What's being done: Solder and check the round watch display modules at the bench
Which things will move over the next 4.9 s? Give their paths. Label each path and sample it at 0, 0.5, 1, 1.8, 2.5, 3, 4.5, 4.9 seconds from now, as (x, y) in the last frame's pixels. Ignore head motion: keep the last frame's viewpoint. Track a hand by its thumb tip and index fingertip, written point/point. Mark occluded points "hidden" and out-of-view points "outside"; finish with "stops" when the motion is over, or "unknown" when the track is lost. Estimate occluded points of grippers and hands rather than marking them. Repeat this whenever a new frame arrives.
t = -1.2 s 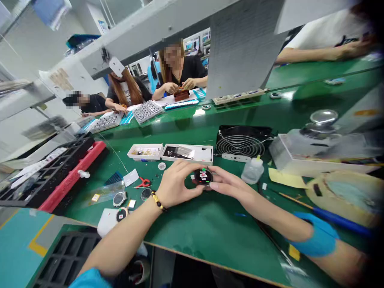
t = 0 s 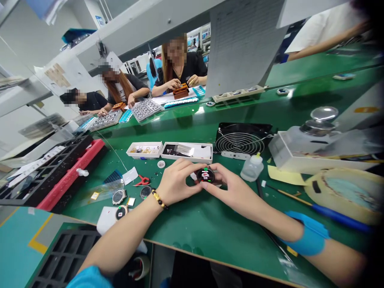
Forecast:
round black watch display module: (205, 174) (207, 174) (208, 174) (208, 172) (208, 170) (207, 169) (206, 179) (208, 187)

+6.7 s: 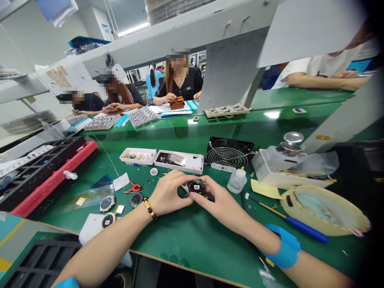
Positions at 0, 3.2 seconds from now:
round black watch display module: (197, 187) (245, 241)
left hand: (288, 192)/(298, 178) (302, 242)/(316, 211)
right hand: (289, 190)/(288, 182) (305, 173)/(300, 203)

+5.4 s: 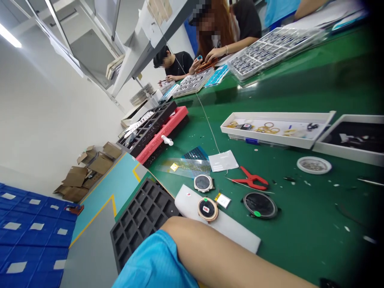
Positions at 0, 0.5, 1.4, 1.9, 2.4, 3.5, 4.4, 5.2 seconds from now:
round black watch display module: hidden hidden (317, 187) (316, 187) (315, 187) (312, 160) (309, 161) (310, 167)

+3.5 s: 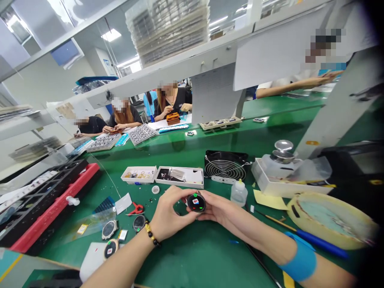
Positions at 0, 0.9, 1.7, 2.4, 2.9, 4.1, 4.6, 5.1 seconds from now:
right hand: (298, 189)/(285, 195) (298, 189)/(283, 191) (299, 189)/(283, 192) (298, 189)/(284, 194) (295, 196)/(284, 194) (293, 198)/(284, 193) (293, 205)/(283, 193) (296, 210)/(283, 193)

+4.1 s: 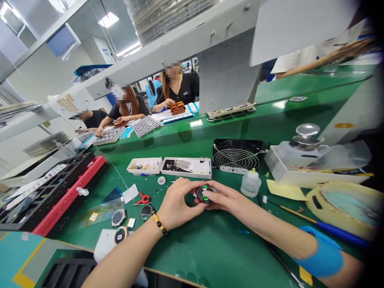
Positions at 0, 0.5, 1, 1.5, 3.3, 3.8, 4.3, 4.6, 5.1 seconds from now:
round black watch display module: (205, 194) (205, 191) (203, 189) (203, 189) (265, 167) (262, 164) (246, 167) (199, 184) (195, 186)
small red clip with metal tips: hidden hidden hidden hidden hidden hidden hidden (194, 182) (185, 184)
right hand: (301, 189)/(292, 184) (302, 196)/(290, 184) (305, 201)/(291, 184) (301, 197)/(290, 184) (311, 224)/(297, 194) (303, 184)/(293, 188) (313, 201)/(297, 187) (302, 198)/(300, 182) (305, 190)/(295, 177)

